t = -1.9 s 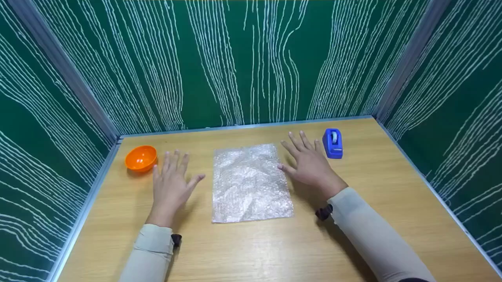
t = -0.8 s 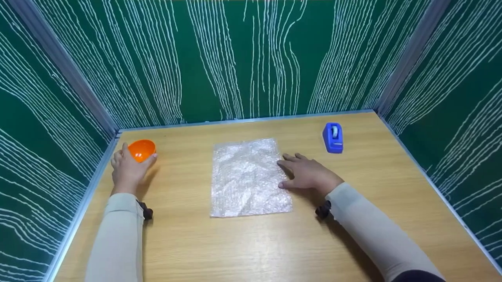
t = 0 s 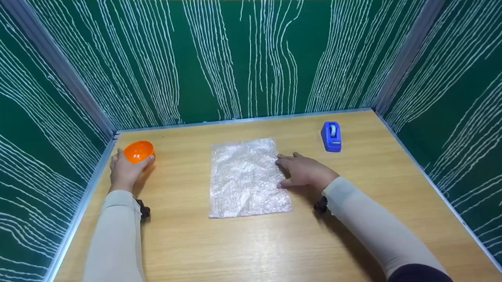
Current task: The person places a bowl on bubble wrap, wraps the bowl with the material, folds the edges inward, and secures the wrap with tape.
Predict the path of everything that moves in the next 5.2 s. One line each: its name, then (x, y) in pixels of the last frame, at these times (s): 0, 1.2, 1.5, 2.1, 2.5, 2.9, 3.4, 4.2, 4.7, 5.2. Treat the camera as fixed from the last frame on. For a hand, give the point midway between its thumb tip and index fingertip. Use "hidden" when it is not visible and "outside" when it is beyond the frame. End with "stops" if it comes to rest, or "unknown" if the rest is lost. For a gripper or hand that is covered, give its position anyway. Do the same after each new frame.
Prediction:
small orange bowl: (139, 152) (147, 153) (159, 149) (199, 152) (227, 160) (239, 168) (244, 170) stops
left hand: (144, 151) (154, 151) (167, 148) (211, 151) (239, 158) (251, 167) (255, 169) (256, 172) stops

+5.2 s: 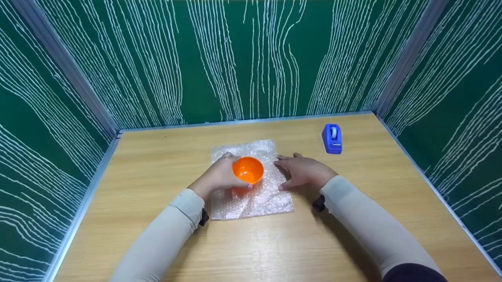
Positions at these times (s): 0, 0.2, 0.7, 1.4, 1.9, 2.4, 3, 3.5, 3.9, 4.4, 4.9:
clear bubble wrap sheet: (253, 188) (253, 188) (253, 188) (253, 188) (251, 190) (249, 190) (247, 192) (246, 192) (244, 191) (242, 187) (240, 185)
left hand: (259, 173) (258, 173) (258, 174) (258, 174) (256, 174) (257, 174) (257, 175) (256, 174) (257, 175) (257, 174) (256, 159)
right hand: (286, 174) (285, 173) (286, 174) (295, 191) (295, 200) (294, 202) (299, 203) (292, 190) (286, 178) (272, 166) (264, 161)

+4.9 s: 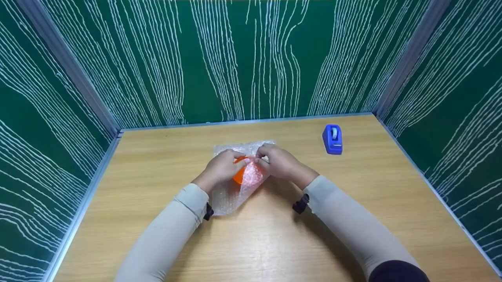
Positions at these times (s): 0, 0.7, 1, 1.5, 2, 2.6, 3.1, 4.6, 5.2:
right hand: (265, 161) (262, 159) (272, 151) (280, 147) (282, 150) (282, 150) (282, 146) (265, 163) (264, 174)

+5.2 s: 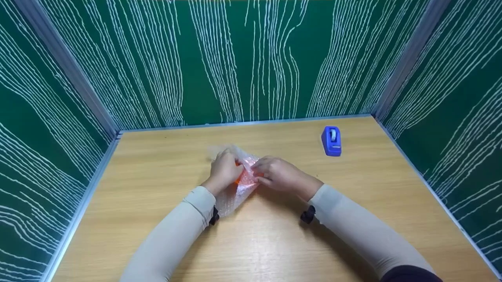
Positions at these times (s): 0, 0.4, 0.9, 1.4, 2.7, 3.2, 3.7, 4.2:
left hand: (252, 164) (242, 159) (219, 157) (215, 154) (250, 161) (260, 173) (259, 174) (244, 178)

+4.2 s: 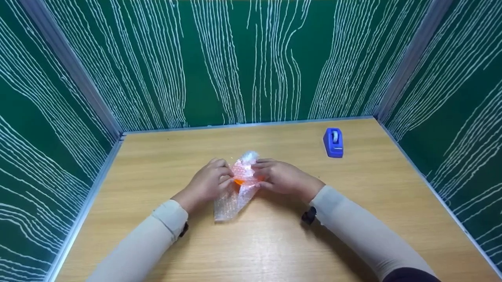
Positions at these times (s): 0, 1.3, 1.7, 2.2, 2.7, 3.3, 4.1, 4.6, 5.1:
clear bubble wrap sheet: (242, 186) (241, 185) (241, 183) (244, 180) (248, 177) stops
left hand: (245, 179) (233, 213) (231, 201) (238, 187) (249, 176) (255, 167) (254, 170) (247, 161) (258, 181)

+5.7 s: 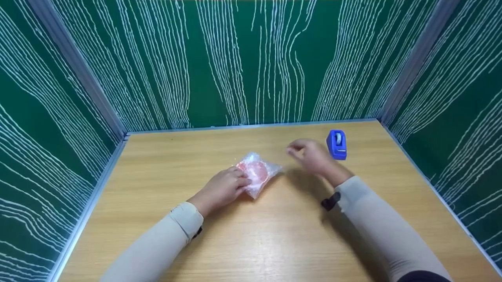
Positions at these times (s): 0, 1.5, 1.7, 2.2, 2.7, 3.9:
right hand: (297, 149) (355, 144) (357, 144) (357, 143) (359, 145) (355, 151)

